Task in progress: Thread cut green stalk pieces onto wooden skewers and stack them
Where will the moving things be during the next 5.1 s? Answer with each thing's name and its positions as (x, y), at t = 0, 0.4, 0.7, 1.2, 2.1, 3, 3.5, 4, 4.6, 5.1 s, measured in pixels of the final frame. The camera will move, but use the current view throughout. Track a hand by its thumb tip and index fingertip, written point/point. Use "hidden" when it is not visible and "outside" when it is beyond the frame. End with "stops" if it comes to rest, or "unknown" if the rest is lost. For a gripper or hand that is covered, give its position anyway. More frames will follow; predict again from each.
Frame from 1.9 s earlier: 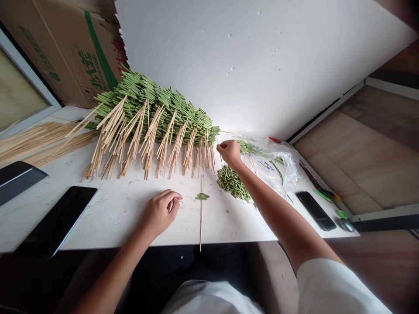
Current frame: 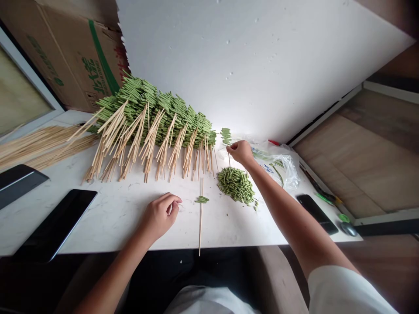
skewer with green stalk pieces: (227, 141) (214, 141) (212, 141) hidden hidden hidden hidden hidden hidden hidden
skewer with green stalk pieces: hidden hidden hidden (245, 153) hidden (224, 139) (218, 140) hidden hidden hidden
right hand: (228, 148)/(230, 155) (216, 147)/(219, 154) (212, 147)/(215, 153) (244, 156)/(252, 157) unknown

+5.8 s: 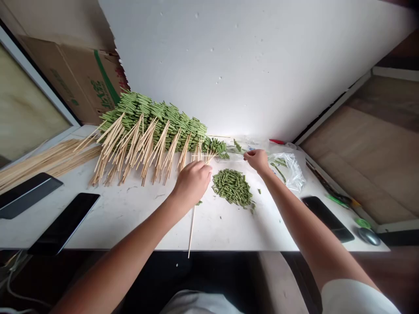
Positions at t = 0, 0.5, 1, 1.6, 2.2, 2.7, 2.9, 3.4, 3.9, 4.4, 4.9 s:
bunch of threaded skewers: (214, 149) (220, 148) (220, 147) (216, 146) (216, 147) (216, 146) (215, 145) (217, 148) (216, 147) (214, 140) (218, 138)
skewer with green stalk pieces: (240, 150) (241, 153) (238, 150) (231, 142) (230, 145) hidden hidden hidden hidden hidden hidden
left hand: (207, 173)/(210, 175) (217, 160)/(216, 158) (221, 163)/(218, 161) (218, 155)/(216, 158) (214, 159)/(214, 160) unknown
right hand: (245, 156)/(243, 159) (244, 159)/(242, 159) (241, 151)/(244, 159) (227, 152)/(229, 157) (233, 150)/(235, 155) (236, 148)/(238, 153) (237, 147)/(239, 152) (237, 147)/(239, 153) (237, 147)/(239, 152) (239, 148)/(241, 154) (233, 146)/(238, 153)

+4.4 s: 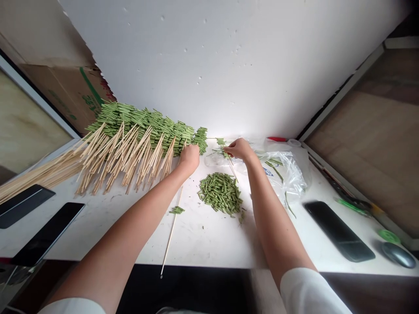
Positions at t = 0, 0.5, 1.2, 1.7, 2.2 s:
small bunch of threaded skewers: (227, 154) (228, 154) (219, 134) (229, 128) (229, 128)
left hand: (196, 156)/(196, 154) (199, 153)/(199, 155) (210, 146)/(212, 150) unknown
right hand: (226, 150)/(228, 155) (220, 148)/(225, 155) (217, 138)/(215, 140) (227, 134)/(224, 136) (226, 133)/(224, 136)

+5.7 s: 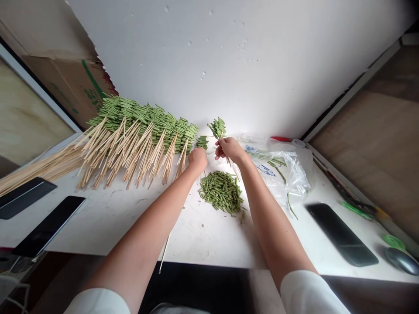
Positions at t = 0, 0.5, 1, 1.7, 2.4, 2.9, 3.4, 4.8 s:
small bunch of threaded skewers: (219, 133) (208, 140) (202, 144) (200, 146) (200, 149) stops
left hand: (202, 155)/(203, 156) (204, 168)/(205, 165) (195, 173)/(196, 175) (189, 175)/(189, 181) (185, 185)/(184, 194) (162, 203)/(163, 211) (154, 207)/(157, 213) (155, 209)/(156, 217)
right hand: (219, 140)/(216, 145) (202, 151)/(207, 155) (199, 150)/(202, 156) (200, 145)/(205, 153) (198, 154)/(206, 157) (202, 155)/(203, 158) (200, 152)/(203, 156) (199, 148)/(201, 154)

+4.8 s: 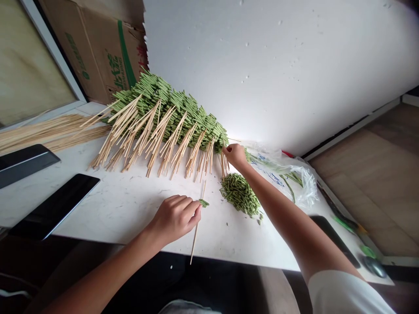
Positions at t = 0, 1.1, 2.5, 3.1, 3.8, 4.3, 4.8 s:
skewer with green stalk pieces: hidden hidden (212, 136) (224, 136) (223, 142) hidden hidden
skewer with green stalk pieces: hidden hidden hidden hidden hidden (212, 138) (224, 135)
left hand: (197, 204)/(196, 212) (198, 207)/(197, 216) (200, 210)/(198, 218) (198, 211)/(199, 217) (198, 211)/(197, 219) stops
right hand: (224, 148)/(228, 155) (227, 148)/(228, 156) (209, 139)/(215, 148) (226, 139)/(228, 147) (224, 145)/(226, 152) (209, 146)/(213, 151) (224, 142)/(225, 148)

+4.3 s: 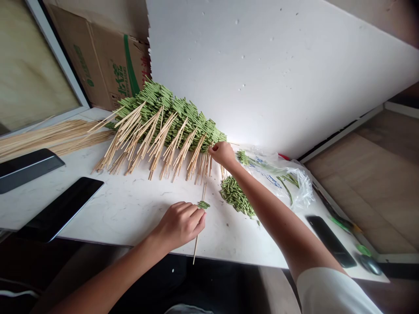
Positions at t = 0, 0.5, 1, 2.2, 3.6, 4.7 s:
skewer with green stalk pieces: (212, 142) (223, 139) (223, 145) (222, 144) hidden hidden
skewer with green stalk pieces: (244, 159) hidden hidden (250, 161) (221, 145) hidden
left hand: (201, 212)/(199, 221) (201, 213)/(199, 222) (202, 214)/(198, 223) (201, 213)/(198, 222) (202, 215)/(198, 226) (196, 221)/(184, 229)
right hand: (210, 149)/(214, 155) (224, 146)/(224, 151) (224, 150)/(225, 155) (252, 169)/(255, 171) (220, 148)/(221, 153) (233, 164)/(232, 174)

